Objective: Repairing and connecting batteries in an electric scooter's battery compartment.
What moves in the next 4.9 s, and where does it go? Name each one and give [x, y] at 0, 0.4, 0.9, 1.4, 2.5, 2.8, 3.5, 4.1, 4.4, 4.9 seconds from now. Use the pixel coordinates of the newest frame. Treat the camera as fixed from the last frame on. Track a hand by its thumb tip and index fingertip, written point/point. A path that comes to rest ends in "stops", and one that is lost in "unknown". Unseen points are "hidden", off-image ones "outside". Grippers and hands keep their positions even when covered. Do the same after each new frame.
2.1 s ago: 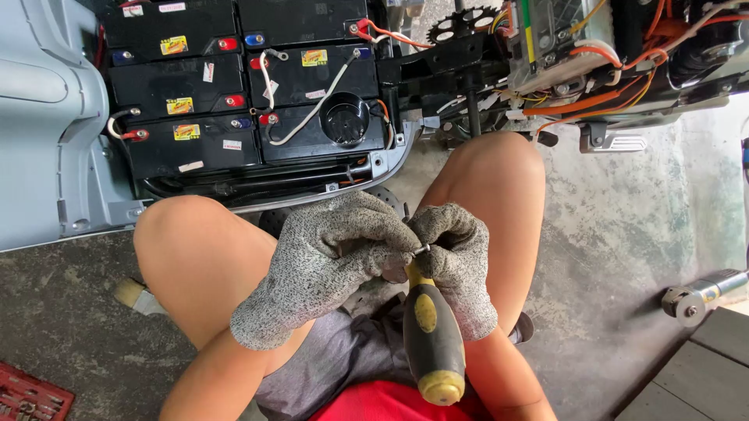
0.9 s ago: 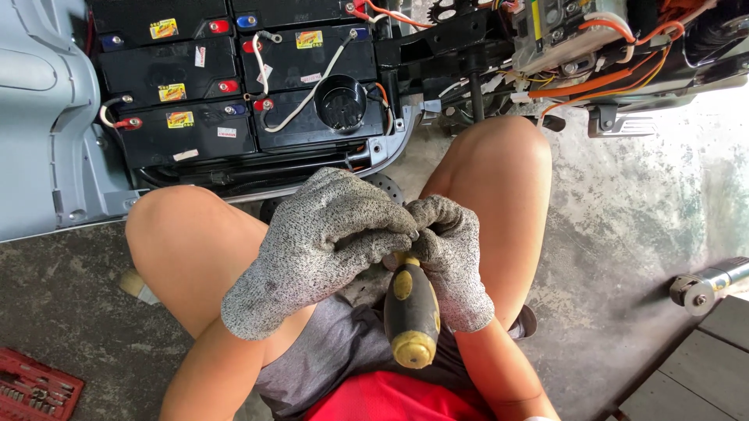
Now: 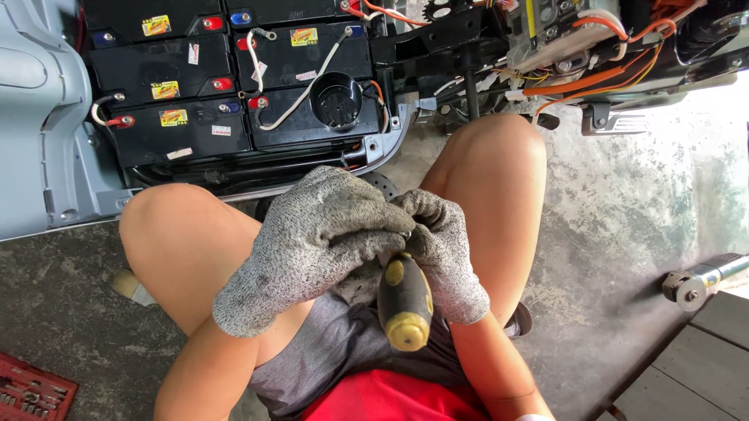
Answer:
black and yellow screwdriver: [400, 275] [388, 274] [394, 252] [408, 277] [97, 139] [102, 130] [72, 182] hidden hidden hidden
small silver terminal screw: hidden [389, 216] [404, 200] [397, 177] [390, 182] [390, 185] [388, 186] [381, 189] [378, 190] [373, 192]
left hand: [396, 252]/[407, 224] [379, 215]/[384, 203] [390, 207]/[391, 187] [407, 310]/[407, 217] [201, 112]/[201, 96] [202, 99]/[200, 89] [180, 90]/[180, 96] [208, 105]/[201, 93] [209, 95]/[192, 95] [212, 102]/[197, 87]
right hand: [390, 227]/[388, 229] [394, 227]/[403, 201] [408, 205]/[406, 190] [396, 184]/[394, 169] [393, 186]/[388, 179] [392, 188]/[387, 180] [390, 192]/[385, 182] [385, 195]/[380, 183] stops

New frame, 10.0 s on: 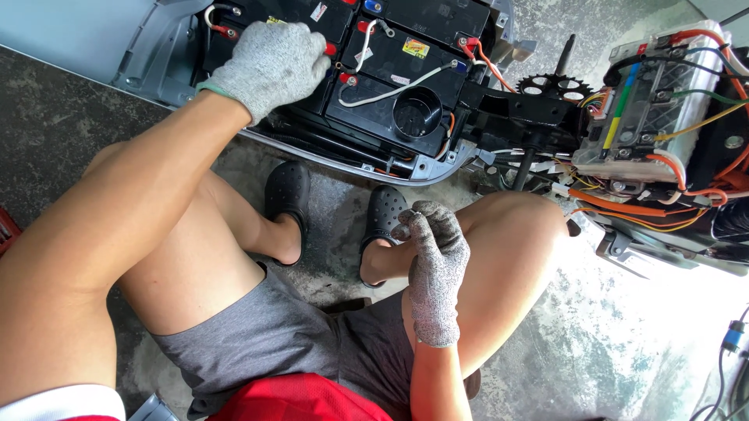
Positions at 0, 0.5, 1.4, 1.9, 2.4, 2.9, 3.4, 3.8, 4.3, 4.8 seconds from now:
small silver terminal screw: [415, 213] [413, 212] [413, 213] [413, 213] [412, 214] [401, 215] stops
left hand: [325, 60]/[311, 52] [319, 70]/[314, 55] [332, 80]/[320, 65] [331, 79]/[327, 77] [280, 57]/[275, 57] [266, 73]/[267, 56] [263, 76]/[265, 57] [260, 76]/[264, 55] [261, 70]/[263, 53] [327, 53]/[321, 38]
right hand: [419, 220]/[416, 210] [417, 218]/[413, 211] [415, 220]/[413, 212] [417, 221]/[415, 212] [415, 220]/[412, 212] [403, 219]/[399, 214] [400, 219]/[397, 211] [401, 219]/[399, 213] [404, 219]/[403, 211] [405, 217]/[405, 208]

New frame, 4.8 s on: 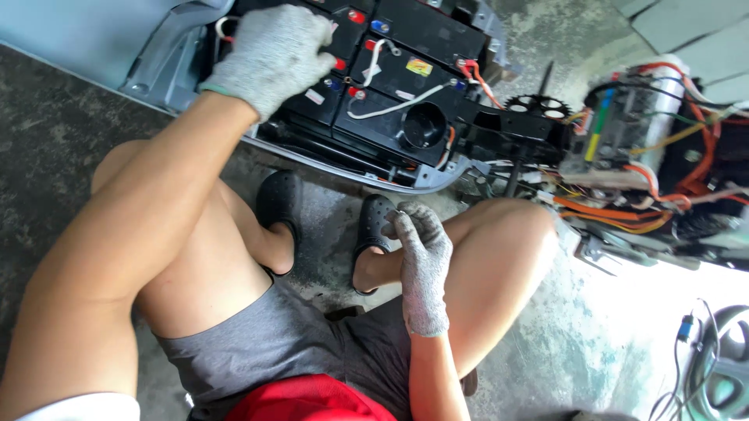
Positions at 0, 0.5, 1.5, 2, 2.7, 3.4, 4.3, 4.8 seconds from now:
black and yellow screwdriver: hidden [327, 84] hidden hidden hidden hidden [315, 148] hidden
short white jumper wire with ring terminals: [373, 62] [393, 55] [440, 37] [370, 14] [380, 44] [400, 64] [391, 52] [361, 35]
small silver terminal screw: [398, 213] hidden hidden hidden [412, 59] [421, 68] hidden hidden
left hand: [327, 60]/[321, 46] [395, 57]/[392, 57] [425, 57]/[411, 42] [373, 50]/[368, 27] [375, 69]/[373, 49] [392, 84]/[393, 67] [397, 70]/[394, 72] [351, 6]/[343, 4]
right hand: [401, 218]/[401, 209] [415, 219]/[419, 208] [450, 205]/[451, 189] [426, 63]/[433, 36] [413, 74]/[420, 54] [422, 80]/[428, 53] [417, 53]/[422, 38] [382, 28]/[384, 26]

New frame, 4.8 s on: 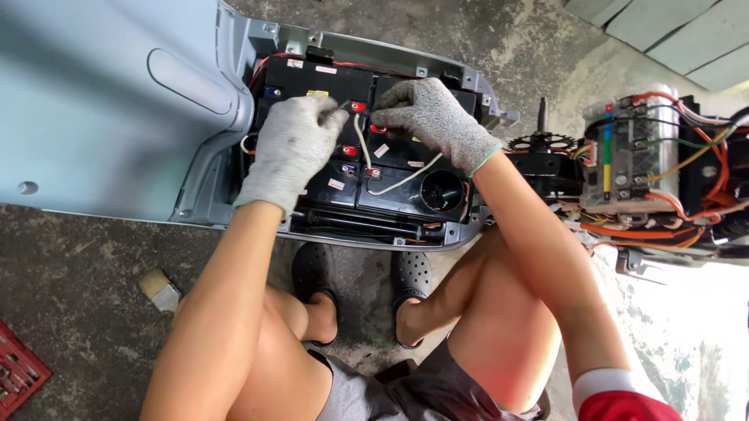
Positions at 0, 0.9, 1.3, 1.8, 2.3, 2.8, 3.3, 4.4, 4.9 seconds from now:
black and yellow screwdriver: hidden hidden hidden hidden [349, 98] [319, 71] [339, 79] [355, 83] [354, 77]
short white jumper wire with ring terminals: [359, 136] [349, 137] [349, 140] [346, 143] [343, 145] [345, 156] hidden hidden hidden
left hand: [345, 112]/[336, 108] [334, 85]/[326, 91] [336, 83]/[329, 90] [346, 40]/[344, 25] [336, 27]/[335, 1] [349, 30]/[350, 13] [370, 39]/[369, 17] [389, 61]/[378, 47] [390, 58]/[377, 52]
right hand: [375, 121]/[375, 116] [360, 124]/[365, 118] [360, 128]/[365, 119] [371, 139]/[362, 116] [359, 138]/[357, 122] [359, 139]/[360, 122] [357, 138]/[370, 123] [369, 134]/[369, 123] [372, 132]/[374, 123]

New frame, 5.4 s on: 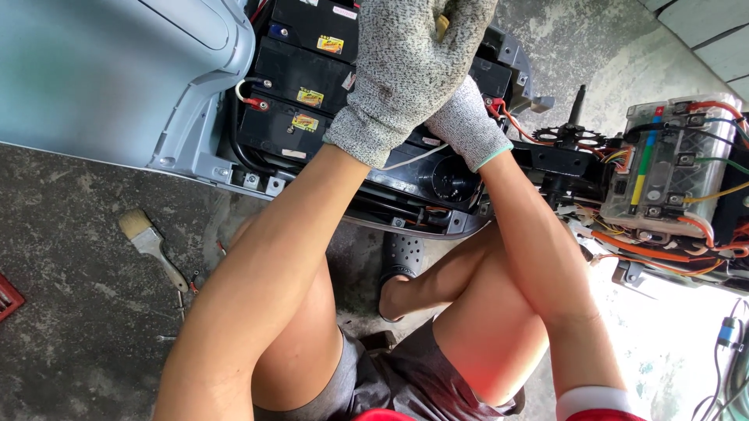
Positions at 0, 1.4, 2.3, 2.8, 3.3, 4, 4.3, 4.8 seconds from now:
black and yellow screwdriver: [441, 25] [441, 26] hidden hidden hidden [469, 3] hidden hidden
left hand: [492, 5]/[469, 0] [467, 29]/[442, 17] unknown
right hand: [415, 95]/[417, 81] [422, 92]/[421, 80] [427, 87]/[425, 74] [425, 86]/[422, 73] [425, 91]/[423, 82] [417, 87]/[410, 72] [407, 83]/[405, 58] [414, 82]/[420, 69]

